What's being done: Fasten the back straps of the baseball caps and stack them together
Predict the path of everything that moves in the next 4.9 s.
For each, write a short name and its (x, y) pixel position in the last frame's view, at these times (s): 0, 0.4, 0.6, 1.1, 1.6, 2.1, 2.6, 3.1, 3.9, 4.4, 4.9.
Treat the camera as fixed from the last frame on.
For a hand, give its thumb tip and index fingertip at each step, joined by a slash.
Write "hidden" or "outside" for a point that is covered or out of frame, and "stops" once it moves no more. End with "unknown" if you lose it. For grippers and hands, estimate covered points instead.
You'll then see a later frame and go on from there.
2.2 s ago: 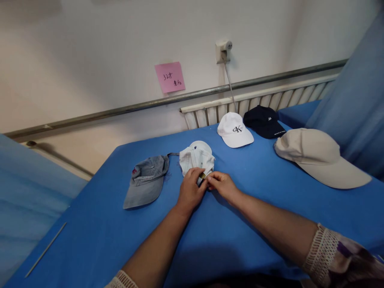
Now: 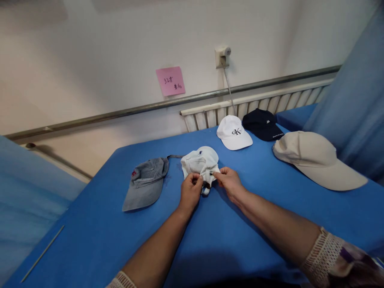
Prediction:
left hand: (203, 177)/(202, 180) (203, 176)/(202, 179) (204, 177)/(202, 180) (204, 178)/(201, 178) (209, 179)/(205, 171) (207, 176)/(206, 178) (205, 178)/(203, 183) stops
right hand: (213, 172)/(219, 175) (211, 174)/(215, 173) (210, 175)/(215, 173) (213, 174)/(215, 175) (212, 174)/(213, 172) (210, 177)/(212, 172) (210, 178)/(209, 175) (210, 180)/(207, 177) (208, 183)/(205, 180) (209, 181)/(209, 177) (209, 182)/(209, 179)

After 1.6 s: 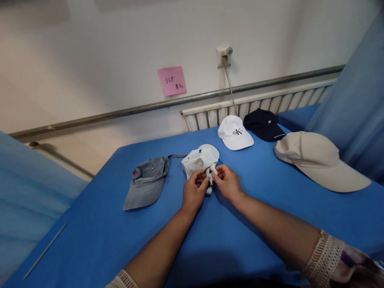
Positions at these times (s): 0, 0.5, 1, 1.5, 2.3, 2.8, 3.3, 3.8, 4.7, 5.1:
left hand: (210, 178)/(206, 171) (208, 176)/(207, 178) (206, 177)/(204, 183) (205, 177)/(202, 184) (204, 180)/(204, 182) (205, 181)/(204, 184) (206, 180)/(203, 183) (207, 179)/(201, 181) (204, 177)/(200, 175) (202, 176)/(198, 175)
right hand: (213, 174)/(214, 172) (211, 177)/(213, 172) (211, 178)/(210, 175) (211, 179)/(208, 177) (208, 183)/(206, 180) (210, 180)/(210, 177) (209, 181)/(209, 179) (209, 179)/(212, 176) (211, 175)/(213, 176) (208, 178)/(215, 182)

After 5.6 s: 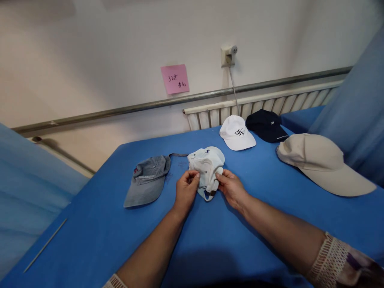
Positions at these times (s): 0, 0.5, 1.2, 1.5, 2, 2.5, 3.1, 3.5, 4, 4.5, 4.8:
pale blue baseball cap with pony logo: (206, 167) (208, 167) (211, 169) (212, 169) (214, 172) (215, 172) (215, 173) (208, 172) (210, 181) (206, 185) (205, 185)
left hand: (201, 175)/(199, 174) (194, 172)/(193, 172) (193, 174)/(193, 175) (206, 181)/(206, 184) (207, 186)/(207, 175) (205, 183)/(205, 184) (207, 185)/(207, 184) (187, 175)/(186, 175) (205, 183)/(204, 171) (196, 178)/(197, 170) (197, 178)/(197, 171)
right hand: (215, 173)/(215, 171) (221, 170)/(222, 170) (231, 167)/(237, 156) (214, 177)/(213, 169) (217, 170)/(218, 170) (216, 171)/(219, 171) (216, 173)/(218, 172) (222, 169)/(222, 168) (213, 188)/(207, 187) (212, 182)/(211, 175) (215, 188)/(208, 184)

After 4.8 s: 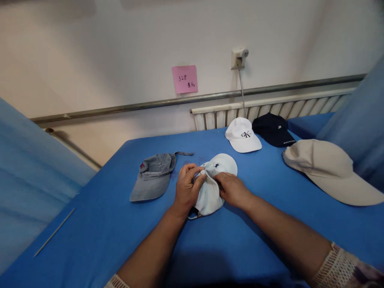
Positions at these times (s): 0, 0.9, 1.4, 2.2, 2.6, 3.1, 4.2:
pale blue baseball cap with pony logo: (211, 184) (210, 188) (212, 190) (219, 194) (220, 191) (225, 182) (224, 181)
left hand: (204, 176)/(204, 169) (202, 174)/(202, 168) (195, 178)/(199, 173) (193, 173)/(193, 171) (194, 171)/(196, 171) (199, 175)/(197, 173) (208, 178)/(207, 179)
right hand: (220, 188)/(213, 183) (220, 185)/(221, 178) (223, 180)/(226, 184) (226, 180)/(224, 181) (228, 172)/(228, 176) (235, 164)/(236, 168) (235, 163)/(238, 165)

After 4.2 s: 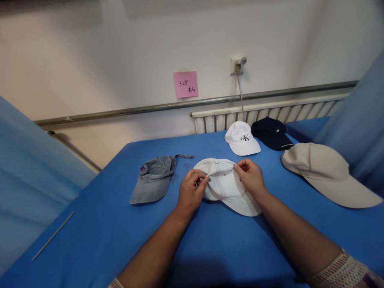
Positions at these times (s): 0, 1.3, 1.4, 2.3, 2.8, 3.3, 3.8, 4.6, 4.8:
pale blue baseball cap with pony logo: (224, 183) (222, 194) (233, 191) (284, 173) (284, 180) stops
gray denim baseball cap: (153, 179) (153, 179) (153, 179) (153, 179) (153, 179) (148, 179) (197, 173) (190, 170) (187, 170)
left hand: (208, 180)/(208, 181) (205, 172)/(203, 174) (214, 170)/(213, 171) (257, 157)/(257, 155) (213, 180)/(215, 179) (171, 175)/(167, 174) (199, 184)/(205, 186) (206, 181)/(206, 179) (197, 171)/(197, 176)
right hand: (235, 165)/(237, 168) (240, 173)/(236, 170) (249, 169)/(246, 166) (300, 156)/(299, 155) (266, 156)/(262, 151) (212, 184)/(210, 183) (231, 166)/(229, 163) (220, 177)/(217, 175) (220, 175)/(218, 171)

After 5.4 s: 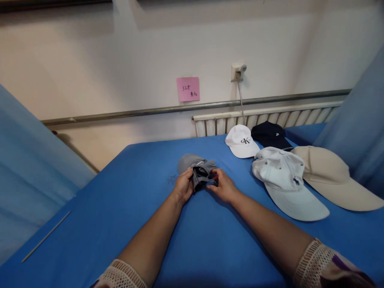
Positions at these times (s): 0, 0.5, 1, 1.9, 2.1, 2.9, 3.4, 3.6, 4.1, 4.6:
left hand: (197, 170)/(201, 169) (198, 173)/(200, 174) (197, 169)/(198, 172) (197, 175)/(197, 169) (206, 183)/(209, 175) (210, 198)/(212, 193) (194, 170)/(193, 172) (188, 166)/(187, 169) (170, 162)/(170, 165) (185, 167)/(186, 171)
right hand: (208, 187)/(210, 173) (214, 182)/(210, 178) (206, 185)/(206, 176) (213, 174)/(212, 177) (211, 175)/(211, 176) (214, 171)/(216, 174) (215, 170)/(219, 175) (216, 170)/(221, 175) (220, 168)/(224, 173) (214, 173)/(218, 177)

